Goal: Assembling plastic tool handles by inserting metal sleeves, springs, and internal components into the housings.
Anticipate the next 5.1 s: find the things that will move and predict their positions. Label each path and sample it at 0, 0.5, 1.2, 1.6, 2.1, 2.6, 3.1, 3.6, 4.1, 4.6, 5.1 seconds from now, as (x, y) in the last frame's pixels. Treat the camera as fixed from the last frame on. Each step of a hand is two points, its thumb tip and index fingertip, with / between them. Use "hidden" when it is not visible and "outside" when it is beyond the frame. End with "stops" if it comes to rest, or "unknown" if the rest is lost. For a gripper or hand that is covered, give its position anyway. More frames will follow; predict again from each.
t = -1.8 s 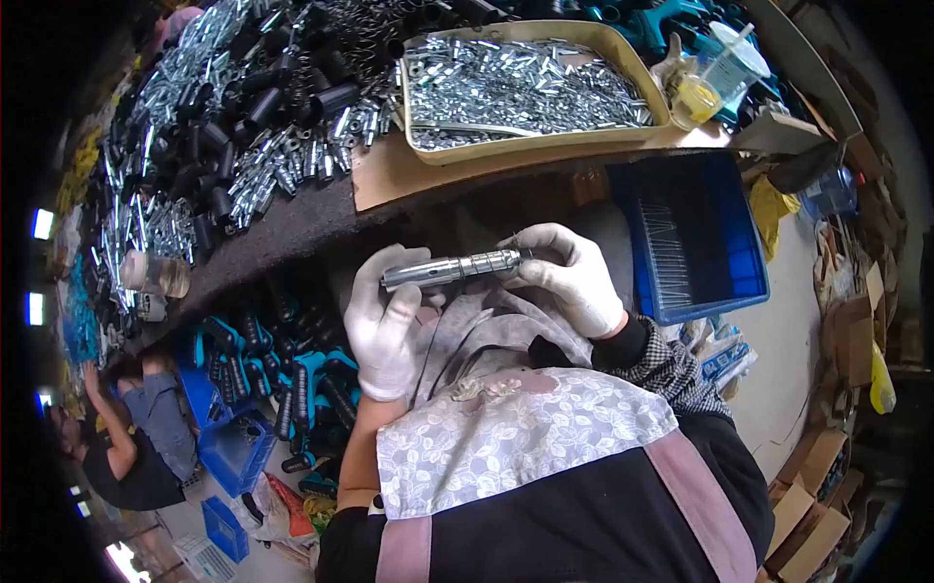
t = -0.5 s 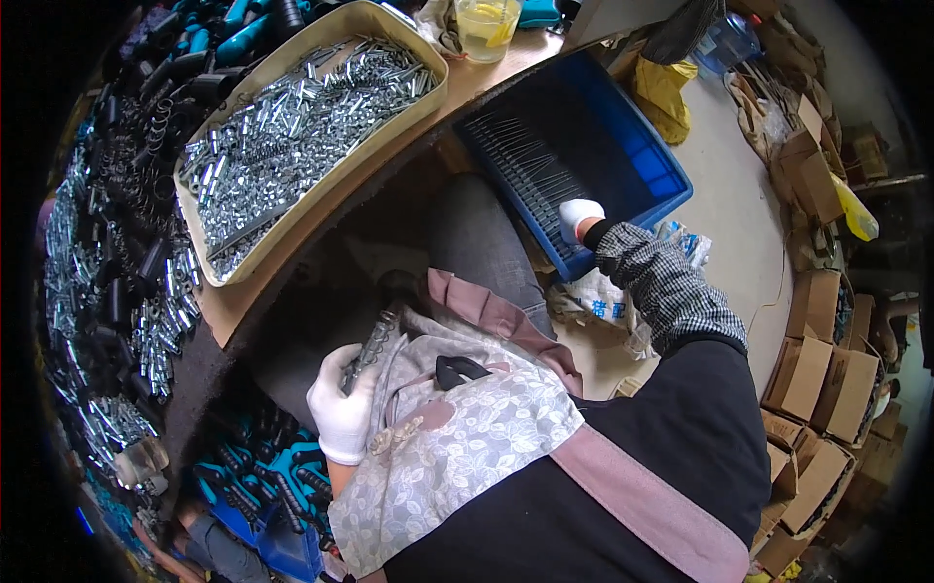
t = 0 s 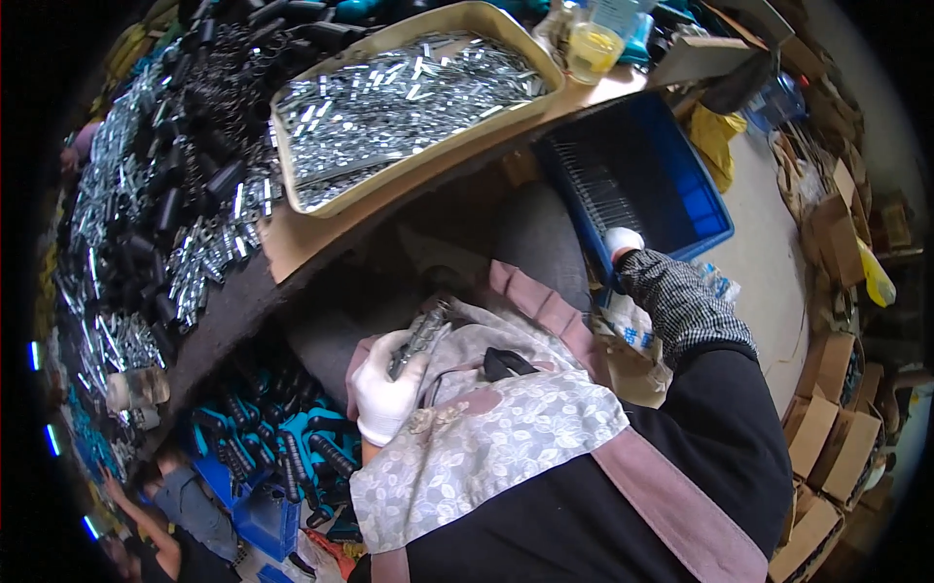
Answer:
metal sleeve with spring: (419, 335) (397, 341) (396, 340) (375, 312) (346, 336) (330, 325) (347, 343) (369, 359) (371, 366) (387, 373) (379, 354)
thin metal rod: hidden hidden hidden (418, 295) (391, 341) (384, 344) (408, 293) (411, 293) (407, 301) hidden hidden
left hand: (421, 356)/(407, 338) (404, 353)/(388, 336) (404, 354)/(388, 339) (397, 340)/(370, 313) (361, 361)/(339, 338) (346, 348)/(330, 327) (365, 365)/(339, 343) (379, 374)/(355, 356) (382, 377)/(360, 356) (405, 385)/(386, 362) (390, 369)/(368, 354)
right hand: (605, 244)/(607, 249) (616, 249)/(615, 243) (616, 196)/(617, 191) (428, 293)/(417, 273) (406, 342)/(394, 331) (404, 351)/(395, 338) (437, 281)/(432, 277) (417, 298)/(415, 286) (414, 314)/(406, 301) (407, 358)/(408, 318) (428, 338)/(403, 313)

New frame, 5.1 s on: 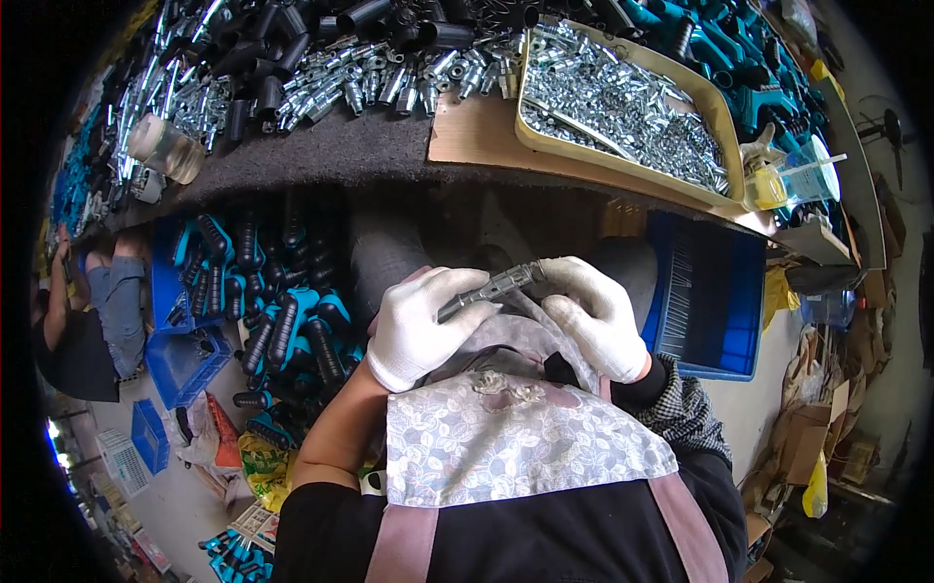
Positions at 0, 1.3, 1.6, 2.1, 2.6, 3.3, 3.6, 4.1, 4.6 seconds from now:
metal sleeve with spring: (489, 290) (472, 253) (474, 254) (457, 266) (460, 265) (472, 313) (468, 324) hidden hidden
teal tubular housing: hidden hidden hidden hidden (737, 69) (531, 305) (524, 313) (513, 327) (543, 313)
left hand: (486, 310)/(480, 283) (468, 275)/(462, 250) (469, 272)/(465, 247) (458, 282)/(453, 257) (453, 286)/(447, 260) (489, 335)/(482, 301) (501, 342)/(493, 287) (538, 348)/(552, 296) (530, 339)/(540, 291)
right hand: (549, 308)/(535, 271) (699, 40)/(703, 46) (652, 34)/(650, 35) (647, 45)/(648, 46) (739, 53)/(725, 47) (553, 325)/(557, 292) (545, 328)/(544, 299) (530, 329)/(519, 281) (647, 106)/(639, 100)

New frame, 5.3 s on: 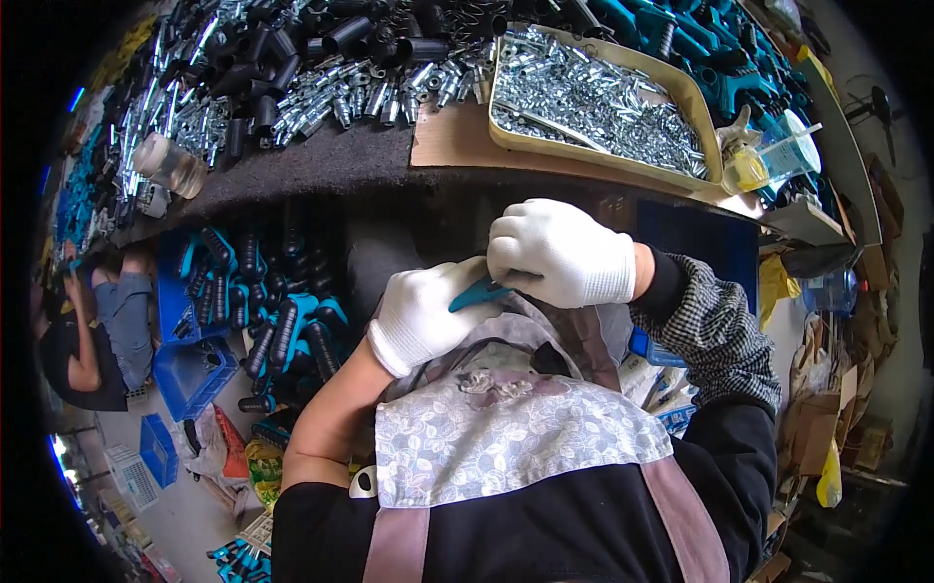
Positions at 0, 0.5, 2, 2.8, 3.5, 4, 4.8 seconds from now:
teal tubular housing: (476, 296) (486, 300) (497, 270) (504, 281) (472, 289) (480, 291) (476, 298)
left hand: (494, 308)/(492, 266) (499, 313)/(496, 280) (482, 300)/(486, 252) (477, 309)/(486, 263) (471, 309)/(484, 231) (477, 315)/(486, 241) (483, 322)/(483, 242)
right hand: (505, 283)/(505, 272) (513, 292)/(509, 273) (556, 90)/(563, 87) (546, 232)/(548, 232) (496, 297)/(492, 267) (503, 312)/(490, 270) (506, 311)/(489, 274)

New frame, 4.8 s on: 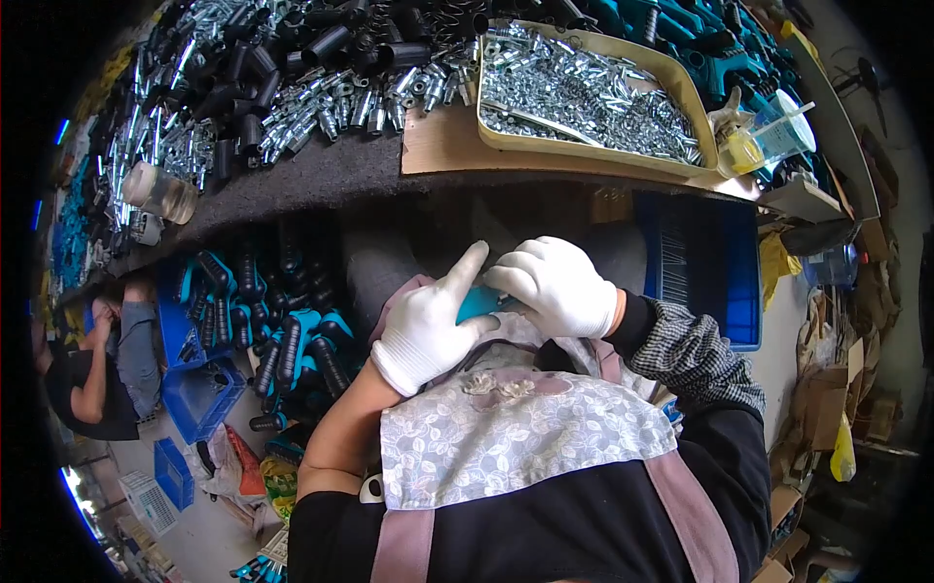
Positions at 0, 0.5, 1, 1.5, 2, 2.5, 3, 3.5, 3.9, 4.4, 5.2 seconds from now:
metal sleeve with spring: hidden hidden hidden hidden (427, 321) (445, 315) (424, 319) (393, 317) (410, 324) hidden hidden
teal tubular housing: (480, 302) (498, 303) (478, 277) (450, 241) (443, 231) (450, 223) (431, 224) (384, 228) (421, 232) (467, 241) (456, 316)
black ribbed grip sleeve: hidden hidden (404, 54) (404, 54) (404, 54) (404, 54) (404, 54) (397, 58) (462, 141) (494, 170) (461, 274)
left hand: (489, 326)/(483, 246) (486, 326)/(498, 280) (463, 313)/(459, 265) (436, 266)/(440, 233) (425, 250)/(435, 218) (441, 255)/(449, 217) (416, 250)/(438, 222) (364, 252)/(389, 225) (407, 255)/(424, 223) (450, 279)/(453, 245) (466, 305)/(478, 284)
right hand: (510, 313)/(492, 277) (508, 325)/(503, 278) (512, 115)/(508, 94) (532, 73)/(534, 69) (562, 47)/(541, 42) (460, 237)/(470, 232) (413, 232)/(423, 213) (403, 71)/(411, 43) (502, 128)/(471, 114) (534, 159)/(491, 130) (470, 276)/(449, 228)

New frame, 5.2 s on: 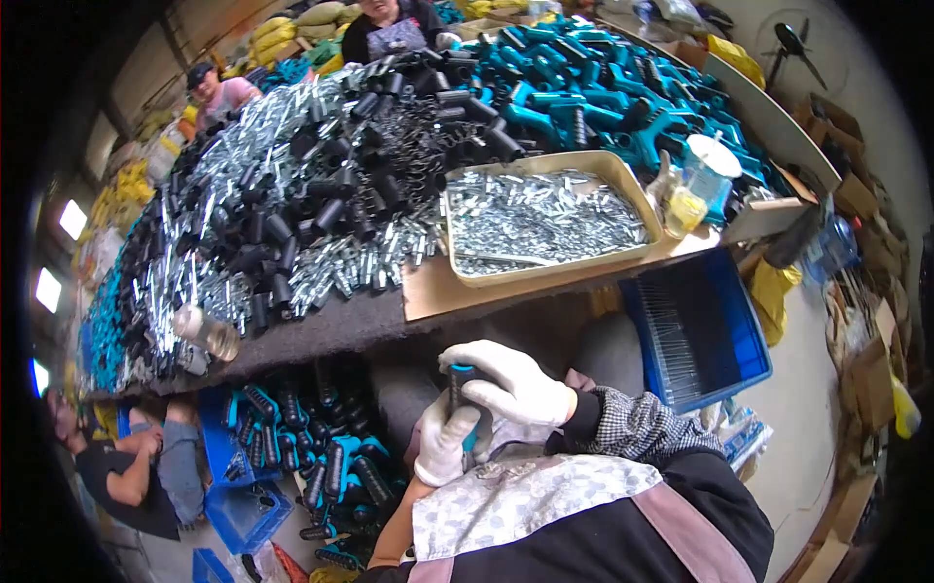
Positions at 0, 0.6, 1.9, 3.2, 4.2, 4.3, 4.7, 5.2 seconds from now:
teal tubular housing: (466, 423) (484, 425) (493, 431) (461, 392) (446, 379) (438, 388) (431, 408) (442, 446)
black ribbed grip sleeve: (463, 391) (482, 390) (496, 397) (479, 373) (447, 375) (440, 384) (437, 398) (451, 442)
teal pistol-grip handle: hidden hidden hidden hidden (529, 226) (507, 292) (521, 338) (512, 379)
left hand: (470, 413)/(482, 397) (486, 409)/(493, 401) (494, 414)/(510, 410) (494, 403)/(476, 363) (469, 405)/(445, 362) (466, 413)/(435, 369) (455, 425)/(429, 384) (455, 468)/(458, 439)
right hand: (470, 391)/(448, 358) (487, 393)/(472, 356) (507, 364)/(499, 359) (483, 344)/(479, 330) (523, 245)/(508, 229) (505, 302)/(490, 288) (524, 340)/(502, 334) (522, 429)/(487, 429)

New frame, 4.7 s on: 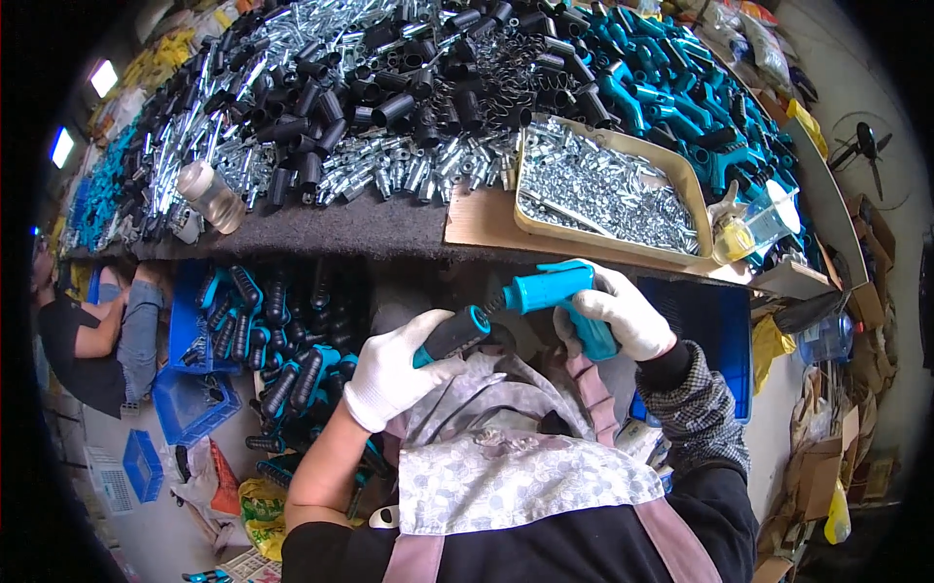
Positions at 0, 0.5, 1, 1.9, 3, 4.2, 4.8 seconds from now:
metal sleeve with spring: hidden hidden hidden hidden hidden (564, 257) (632, 280)
teal tubular housing: (442, 341) (442, 386) (431, 345) (442, 376) (530, 330) (558, 320) (595, 330)
black ribbed grip sleeve: (455, 332) (455, 384) (448, 342) (448, 375) (545, 363) (550, 373) (572, 361)
teal pistol-grip handle: (572, 296) (546, 335) (545, 345) (534, 360) (579, 400) (545, 418) (538, 399)
slim metal piece: hidden hidden hidden hidden hidden (529, 360) (507, 311)
left hand: (463, 367)/(448, 315) (449, 414)/(451, 382) (446, 370)/(442, 318) (454, 377)/(454, 360) (557, 315)/(555, 285) (509, 374)/(506, 380) (496, 331)/(506, 352)
right hand: (585, 298)/(546, 285) (538, 391)/(506, 381) (586, 294)/(520, 277) (597, 292)/(560, 260) (542, 341)/(518, 342) (555, 352)/(535, 320) (540, 359)/(567, 324)

